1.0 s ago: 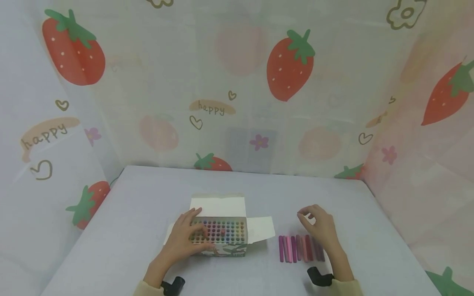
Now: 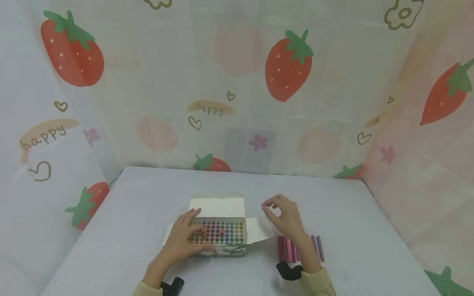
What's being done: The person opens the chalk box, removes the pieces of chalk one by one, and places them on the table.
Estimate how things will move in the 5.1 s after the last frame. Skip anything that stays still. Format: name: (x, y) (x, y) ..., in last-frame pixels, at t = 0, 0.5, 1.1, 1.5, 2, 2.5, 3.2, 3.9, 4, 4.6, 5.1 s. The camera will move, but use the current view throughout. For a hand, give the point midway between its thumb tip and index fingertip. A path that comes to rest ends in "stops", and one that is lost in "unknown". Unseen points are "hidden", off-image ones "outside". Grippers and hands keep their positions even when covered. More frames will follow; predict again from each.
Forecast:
dusty red chalk stick: (222, 233) (222, 233) (222, 233) (221, 232) (221, 232) (221, 231) (223, 230) (231, 224) (235, 221) (253, 215) (266, 213)
right hand: (258, 203) (237, 209) (222, 223) (219, 227) (219, 227) (219, 225) (221, 219) (233, 211) (235, 210) (253, 204) (267, 202)

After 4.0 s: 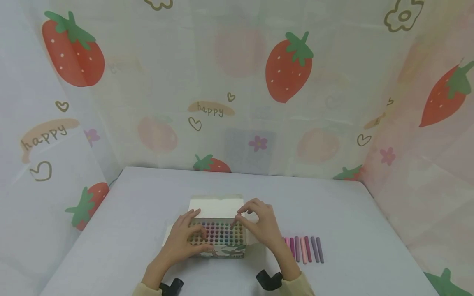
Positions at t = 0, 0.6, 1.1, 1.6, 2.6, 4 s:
dusty red chalk stick: (235, 222) (252, 216) (266, 214) (279, 213) (307, 221) (327, 246)
right hand: (235, 211) (253, 204) (266, 202) (279, 202) (304, 206) (318, 227)

